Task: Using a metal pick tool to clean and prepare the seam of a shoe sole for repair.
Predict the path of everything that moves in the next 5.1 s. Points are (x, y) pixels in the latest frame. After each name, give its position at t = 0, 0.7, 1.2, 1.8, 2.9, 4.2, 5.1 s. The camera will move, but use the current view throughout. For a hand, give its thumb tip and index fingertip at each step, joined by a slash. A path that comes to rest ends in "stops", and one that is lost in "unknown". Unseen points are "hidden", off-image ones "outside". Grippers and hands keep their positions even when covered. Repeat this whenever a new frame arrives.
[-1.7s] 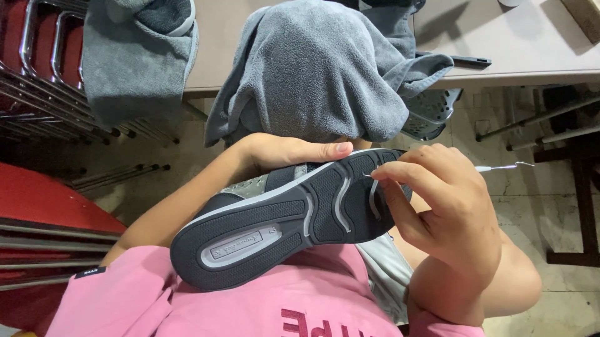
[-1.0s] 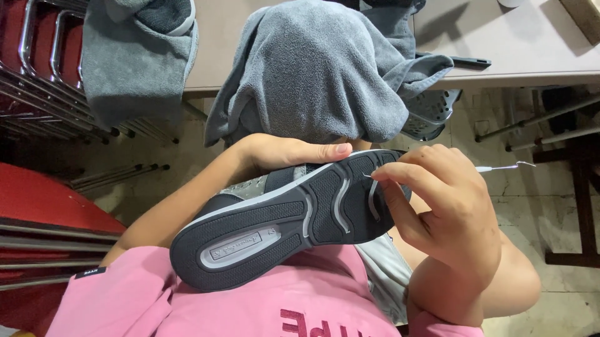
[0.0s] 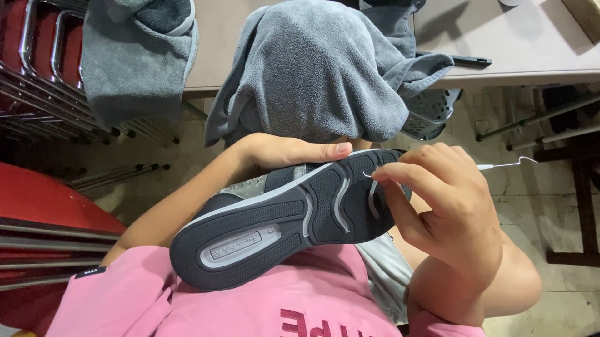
right hand: (389, 187)/(378, 177) (386, 185)/(377, 176) (389, 185)/(378, 175) (386, 180)/(377, 170) (384, 175)/(377, 163) stops

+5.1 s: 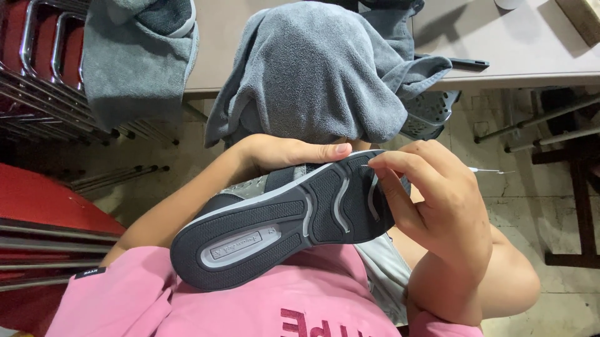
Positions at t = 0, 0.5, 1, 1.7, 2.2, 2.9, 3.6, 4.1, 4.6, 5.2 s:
right hand: (381, 174)/(376, 163) (379, 171)/(374, 159) (377, 173)/(373, 161) (380, 170)/(375, 160) (379, 171)/(374, 161) (380, 176)/(374, 164) (382, 179)/(375, 169) (385, 182)/(377, 170) (386, 185)/(374, 175) (386, 186)/(375, 176)

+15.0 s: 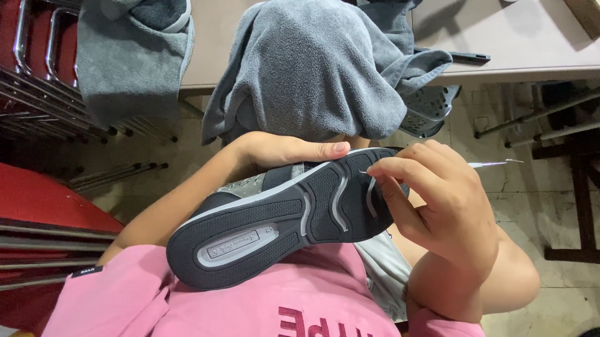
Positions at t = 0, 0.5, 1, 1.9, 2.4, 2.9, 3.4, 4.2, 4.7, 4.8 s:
double-ended metal pick tool: (473, 165) (471, 164) (467, 165) (471, 167) (470, 167) (469, 168) (455, 169) (464, 171) stops
right hand: (384, 180)/(373, 172) (377, 173)/(372, 163) (375, 169)/(371, 160) (378, 172)/(373, 162) (378, 173)/(373, 163) (378, 175)/(373, 165) (371, 181)/(357, 171) (377, 174)/(368, 161) (379, 178)/(369, 166) (381, 182)/(369, 169)

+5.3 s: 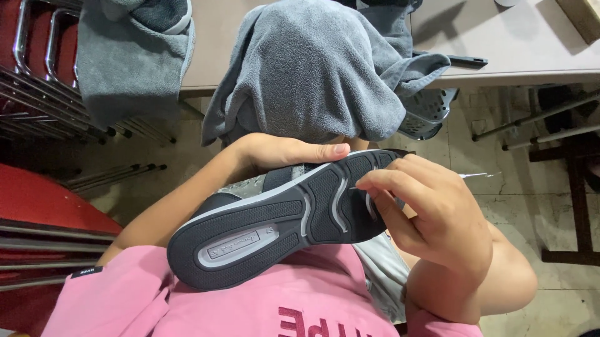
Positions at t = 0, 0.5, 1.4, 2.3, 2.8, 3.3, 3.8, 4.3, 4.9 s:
double-ended metal pick tool: (462, 176) (459, 174) (451, 176) (446, 182) (444, 181) (447, 172) (461, 165) (462, 166) (467, 166)
right hand: (380, 197)/(363, 185) (378, 200)/(360, 188) (372, 208)/(355, 202) (385, 238)/(366, 232) (385, 238)/(365, 234) (370, 210)/(353, 201) (374, 177)/(362, 166) (374, 175)/(364, 165) (380, 172)/(371, 159)

